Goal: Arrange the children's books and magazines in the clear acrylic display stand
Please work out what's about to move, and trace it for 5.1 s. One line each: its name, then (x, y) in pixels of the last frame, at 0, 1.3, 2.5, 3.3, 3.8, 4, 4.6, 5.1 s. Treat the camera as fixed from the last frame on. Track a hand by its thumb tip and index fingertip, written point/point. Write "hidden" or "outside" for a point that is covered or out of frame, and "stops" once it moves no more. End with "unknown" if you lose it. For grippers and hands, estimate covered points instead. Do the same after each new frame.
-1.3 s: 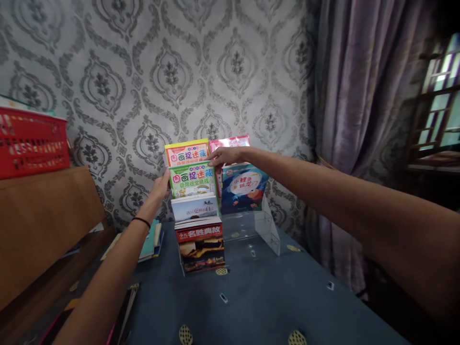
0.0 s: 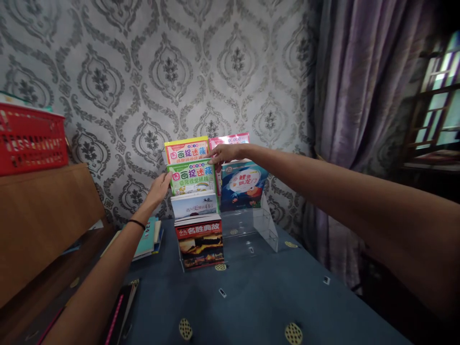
teal and white Journey to the West book: (146, 238) hidden (127, 274) outside outside outside outside outside
right hand: (206, 166)/(202, 164) (209, 162)/(206, 151) (155, 271)/(156, 274) (198, 306)/(196, 300) outside outside outside (233, 337)/(218, 299)

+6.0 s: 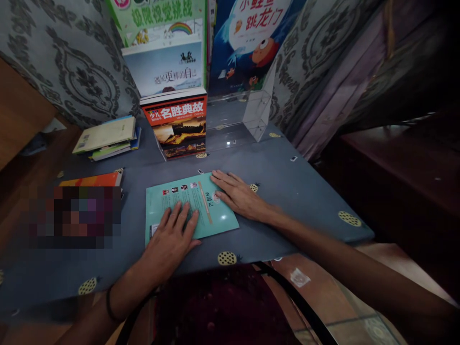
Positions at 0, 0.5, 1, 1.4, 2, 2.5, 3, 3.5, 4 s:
teal and white Journey to the West book: (190, 206) (184, 195) (186, 197) (207, 213) (207, 215) (204, 213) (202, 217) (200, 201) (200, 197)
left hand: (198, 238)/(198, 212) (178, 211)/(182, 215) (154, 175)/(160, 189) (163, 199)/(165, 206) (176, 193)/(176, 182) (176, 194)/(177, 182) (176, 194)/(177, 182) (175, 187)/(175, 181) (181, 191)/(185, 180)
right hand: (215, 193)/(206, 177) (223, 192)/(210, 190) (237, 170)/(223, 167) (223, 173)/(221, 175) (199, 186)/(192, 173) (221, 215)/(215, 189) (225, 248)/(217, 214) (223, 224)/(212, 203) (211, 187)/(208, 166)

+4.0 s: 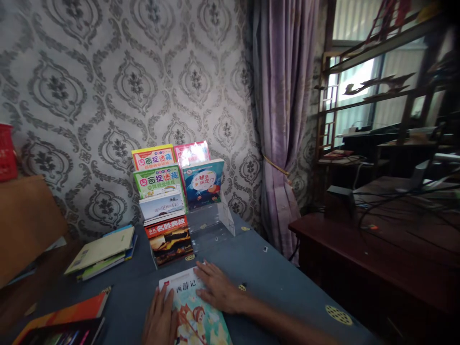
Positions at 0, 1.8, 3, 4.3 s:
teal and white Journey to the West book: (190, 316) (174, 336) (164, 335) (168, 331)
left hand: (168, 310)/(173, 292) (213, 342)/(206, 313) outside/(192, 329) outside

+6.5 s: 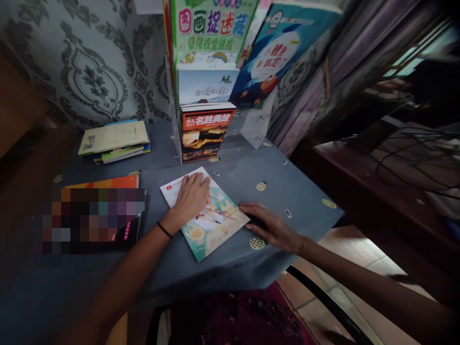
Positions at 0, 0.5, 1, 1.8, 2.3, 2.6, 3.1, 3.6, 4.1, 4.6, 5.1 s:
teal and white Journey to the West book: (203, 211) (205, 213) (209, 211) (212, 208) (210, 210) (212, 214) (211, 211) (208, 204) (214, 202) (207, 211) (216, 190)
left hand: (207, 187)/(211, 180) (218, 201)/(223, 193) (235, 241)/(241, 224) (226, 248)/(237, 236) (219, 232)/(225, 220) (198, 208)/(201, 199) (228, 221)/(211, 194) (229, 221)/(220, 203) (234, 219)/(225, 214) (203, 195)/(184, 186) (227, 171)/(207, 181)
right hand: (248, 225)/(238, 209) (251, 229)/(241, 216) (252, 231)/(242, 221) (240, 220)/(227, 213) (218, 179)/(210, 176) (237, 188)/(228, 190) (240, 189)/(235, 198) (240, 188)/(242, 199) (241, 188)/(236, 196) (240, 209)/(229, 194) (239, 186)/(230, 170)

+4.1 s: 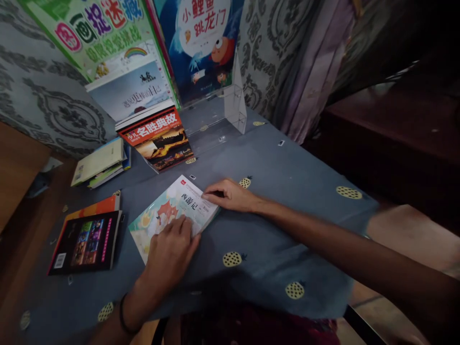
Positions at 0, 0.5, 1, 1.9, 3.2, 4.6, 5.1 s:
teal and white Journey to the West book: (173, 217) (174, 225) (162, 208) (185, 225) (188, 226) (187, 229) (186, 236)
left hand: (197, 232)/(191, 226) (170, 208)/(156, 199) (150, 194)/(141, 205) (190, 260)/(195, 254) (202, 240)/(197, 222) (201, 226)/(226, 212) (216, 260)/(239, 248)
right hand: (201, 197)/(204, 204) (206, 219)/(197, 203) (199, 194)/(191, 176) (156, 250)/(142, 250) (201, 205)/(182, 197) (213, 193)/(197, 184) (210, 200)/(198, 187)

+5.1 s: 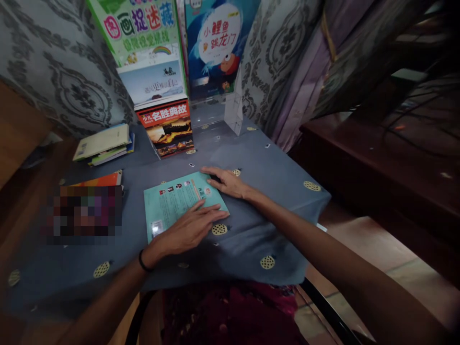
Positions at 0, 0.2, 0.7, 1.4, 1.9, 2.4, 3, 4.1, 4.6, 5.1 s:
teal and white Journey to the West book: (184, 206) (186, 202) (187, 205) (186, 204) (185, 204) (186, 203) (184, 200) (162, 172) (174, 173) (175, 165)
left hand: (208, 223)/(228, 215) (193, 221)/(200, 204) (161, 196)/(161, 185) (198, 227)/(197, 210) (192, 227)/(197, 210) (198, 228)/(203, 208) (187, 220)/(199, 202) (128, 157)/(138, 160) unknown
right hand: (207, 180)/(197, 170) (206, 181)/(197, 170) (206, 181)/(196, 171) (206, 182)/(196, 177) (207, 181)/(196, 176) (207, 181)/(195, 175) (205, 182)/(196, 175) (187, 165)/(182, 157) (192, 166)/(184, 159) (198, 166)/(185, 153)

